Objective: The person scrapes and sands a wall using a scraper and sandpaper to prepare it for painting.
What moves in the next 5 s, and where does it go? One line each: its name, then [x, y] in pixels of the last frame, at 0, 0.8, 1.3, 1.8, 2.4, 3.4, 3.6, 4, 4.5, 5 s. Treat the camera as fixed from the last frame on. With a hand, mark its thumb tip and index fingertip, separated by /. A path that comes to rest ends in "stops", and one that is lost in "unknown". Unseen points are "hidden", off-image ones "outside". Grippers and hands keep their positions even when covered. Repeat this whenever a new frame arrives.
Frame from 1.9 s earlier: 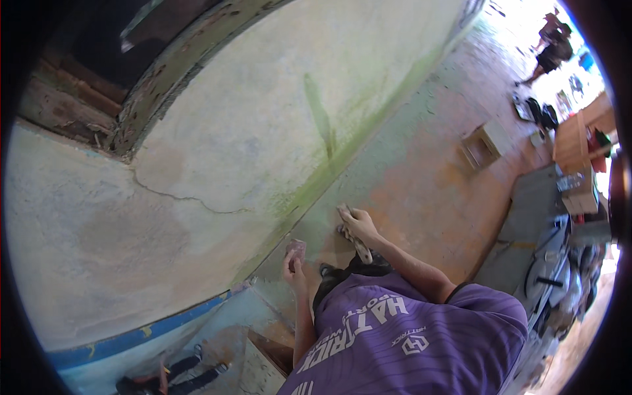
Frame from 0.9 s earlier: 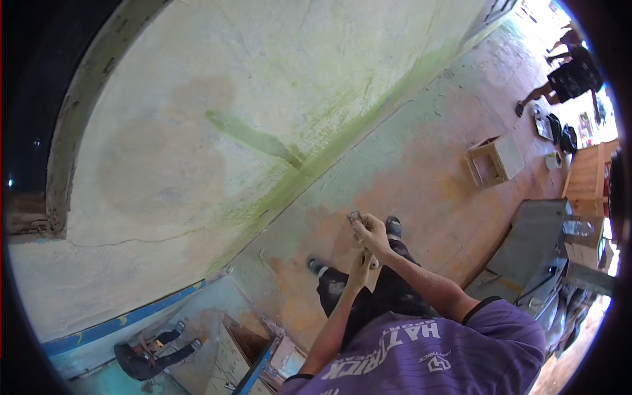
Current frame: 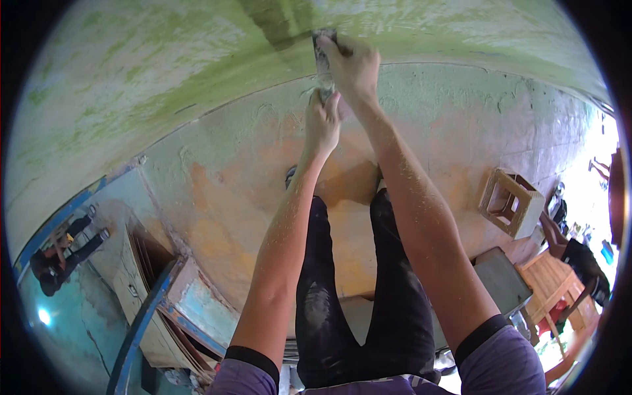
metal paint scraper: [325, 71] [310, 62] [332, 68] [339, 67] [339, 63] [352, 70] [358, 56] [359, 56] [349, 135] [474, 290]
reddish piece of sandpaper: [342, 109] [335, 96] [349, 103] [355, 103] [356, 99] [360, 111] [370, 91] [369, 92] [411, 211] [428, 321]
left hand: [334, 100]/[330, 103] [327, 80]/[327, 71] [341, 84]/[336, 80] [342, 83]/[340, 77] [352, 78]/[349, 72] [353, 91]/[345, 92] [371, 74]/[365, 76] [368, 75]/[362, 79] [369, 170]/[357, 146] [417, 335]/[415, 329]
right hand: [319, 46]/[328, 53] [305, 28]/[316, 41] [324, 33]/[332, 40] [330, 32]/[334, 41] [338, 25]/[340, 38] [354, 35]/[353, 49] [366, 21]/[363, 40] [367, 26]/[364, 41] [380, 123]/[399, 90] [471, 297]/[472, 285]

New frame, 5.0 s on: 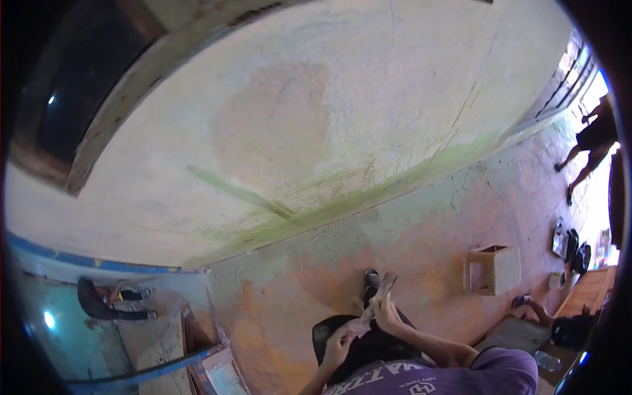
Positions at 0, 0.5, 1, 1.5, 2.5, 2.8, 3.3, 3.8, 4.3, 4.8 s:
metal paint scraper: [377, 301] [424, 303] [412, 297] [381, 251] [354, 210] [352, 209] [350, 210] [350, 210] [347, 207] [351, 205]
reddish piece of sandpaper: [358, 327] [338, 345] [352, 353] [375, 267] [363, 217] [362, 220] [360, 223] [361, 222] [357, 219] [364, 217]
left hand: [353, 336]/[351, 332] [341, 351]/[329, 343] [353, 358]/[350, 353] [384, 269]/[382, 264] [359, 219]/[359, 220] [358, 220]/[357, 221] [356, 221]/[357, 223] [353, 223]/[356, 225] [351, 219]/[353, 219] [356, 218]/[358, 219]
right hand: [372, 303]/[378, 300] [421, 300]/[424, 302] [411, 293]/[410, 293] [374, 236]/[374, 236] [347, 197]/[348, 198] [347, 199]/[348, 201] [346, 199]/[348, 202] [344, 201]/[346, 205] [340, 197]/[342, 200] [344, 195]/[346, 198]

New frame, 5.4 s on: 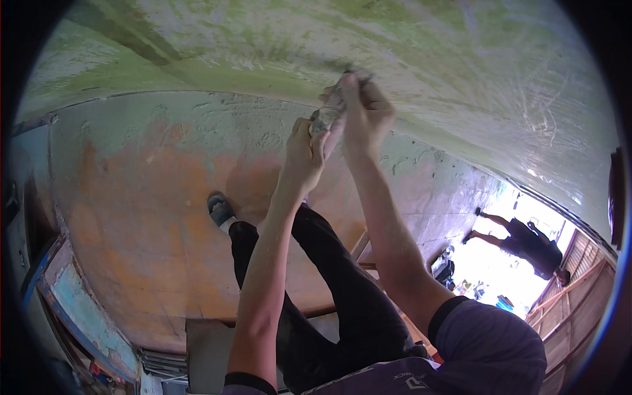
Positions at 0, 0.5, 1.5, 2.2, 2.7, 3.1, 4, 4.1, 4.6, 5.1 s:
metal paint scraper: [334, 105] [355, 107] [309, 107] [294, 103] [283, 112] [276, 106] [262, 106] stops
reddish piece of sandpaper: [334, 136] [346, 144] [313, 144] [299, 135] [290, 144] [282, 136] [271, 133] [270, 137] [263, 134] [268, 134]
left hand: [313, 135]/[311, 134] [328, 144]/[320, 142] [301, 131]/[299, 133] [289, 131]/[285, 136] [276, 134]/[274, 139] [271, 131]/[268, 136] [260, 127]/[259, 132] [256, 128]/[257, 133] [248, 127]/[248, 132] [253, 128]/[253, 133]
right hand: [336, 82]/[329, 89] [357, 88]/[347, 94] [318, 74]/[312, 84] [298, 80]/[298, 89] [283, 89]/[283, 96] [278, 84]/[276, 90] [263, 81]/[264, 87] [260, 80]/[261, 88] [253, 78]/[255, 84] [255, 80]/[255, 89]

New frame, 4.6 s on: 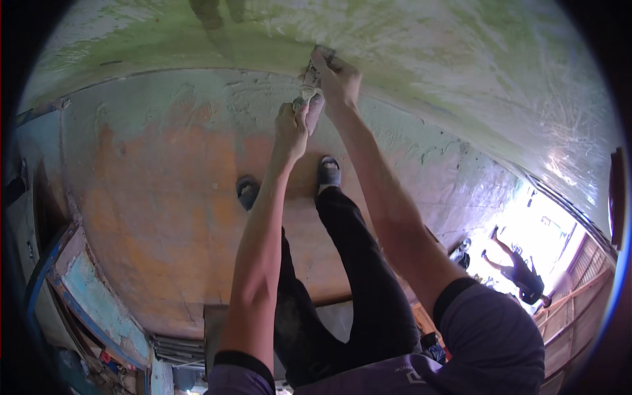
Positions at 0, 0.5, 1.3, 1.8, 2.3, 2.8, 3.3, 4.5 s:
metal paint scraper: [311, 81] [312, 82] [281, 74] [260, 70] [273, 62] [289, 65] [288, 75] [309, 82]
reddish piece of sandpaper: [315, 113] [319, 113] [291, 108] [272, 104] [286, 95] [294, 102] [297, 107] [316, 113]
left hand: [301, 104]/[297, 109] [305, 105]/[302, 111] [277, 101]/[275, 107] [261, 97]/[259, 102] [272, 95]/[271, 100] [277, 100]/[277, 104] [283, 103]/[280, 108] [306, 104]/[302, 111]
right hand: [313, 52]/[313, 59] [314, 55]/[312, 64] [280, 48]/[279, 54] [265, 43]/[268, 48] [272, 34]/[271, 45] [290, 41]/[290, 52] [286, 48]/[290, 59] [311, 57]/[314, 61]

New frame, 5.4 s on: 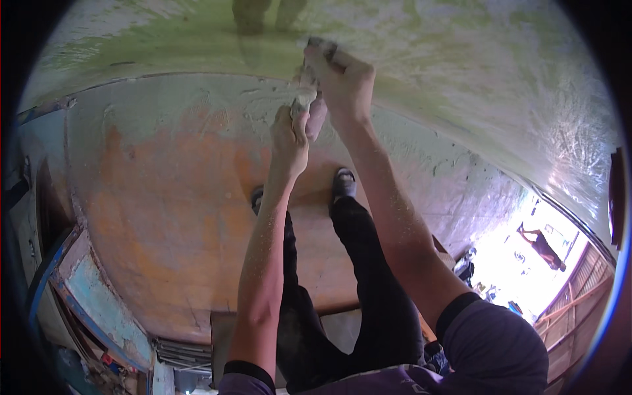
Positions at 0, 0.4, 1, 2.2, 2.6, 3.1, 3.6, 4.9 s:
metal paint scraper: [307, 83] [298, 87] [308, 86] [377, 351] [358, 363] [365, 382] hidden hidden
reddish piece of sandpaper: [317, 118] [307, 122] [305, 127] [278, 367] [252, 394] [133, 375] [93, 374] hidden
left hand: [301, 109]/[301, 116] [294, 111]/[292, 117] [302, 121]/[300, 123] [279, 375]/[271, 362] outside/[252, 384] [142, 383]/[122, 361] [88, 387]/[70, 353] unknown
right hand: [307, 55]/[311, 64] [297, 56]/[303, 66] [331, 64]/[322, 69] [383, 350]/[389, 339] [373, 354]/[371, 352] [370, 388]/[363, 370] unknown

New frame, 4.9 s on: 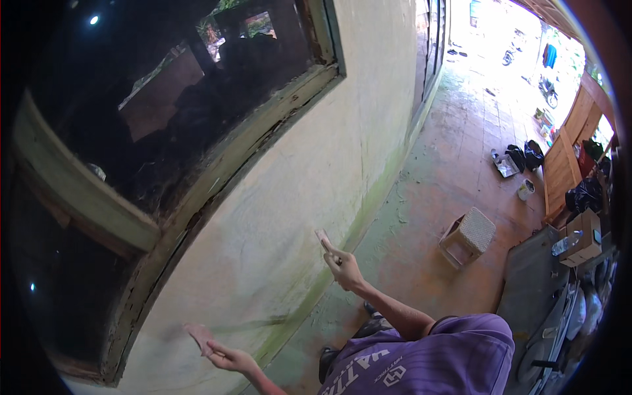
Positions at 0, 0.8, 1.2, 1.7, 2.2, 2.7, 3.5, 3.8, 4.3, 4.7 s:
metal paint scraper: [330, 251] [352, 115] [362, 78] [409, 226] [409, 227] [362, 225] [361, 219] [361, 217] [360, 217] [364, 213]
reddish piece of sandpaper: [199, 337] [298, 341] [332, 340] [409, 304] [406, 255] [376, 230] [374, 225] [373, 223] [370, 223] [374, 215]
left hand: [212, 343]/[205, 337] [299, 345]/[289, 342] [331, 348]/[318, 342] [409, 310]/[406, 308] [414, 254]/[404, 255] [376, 237]/[372, 238] [376, 233]/[370, 233] [374, 233]/[368, 232] [374, 230]/[366, 226] [377, 215]/[370, 216]
right hand: [326, 255]/[324, 239] [353, 110]/[353, 98] [361, 73]/[357, 64] [400, 219]/[402, 227] [401, 220]/[401, 227] [356, 213]/[358, 215] [359, 208]/[360, 210] stops

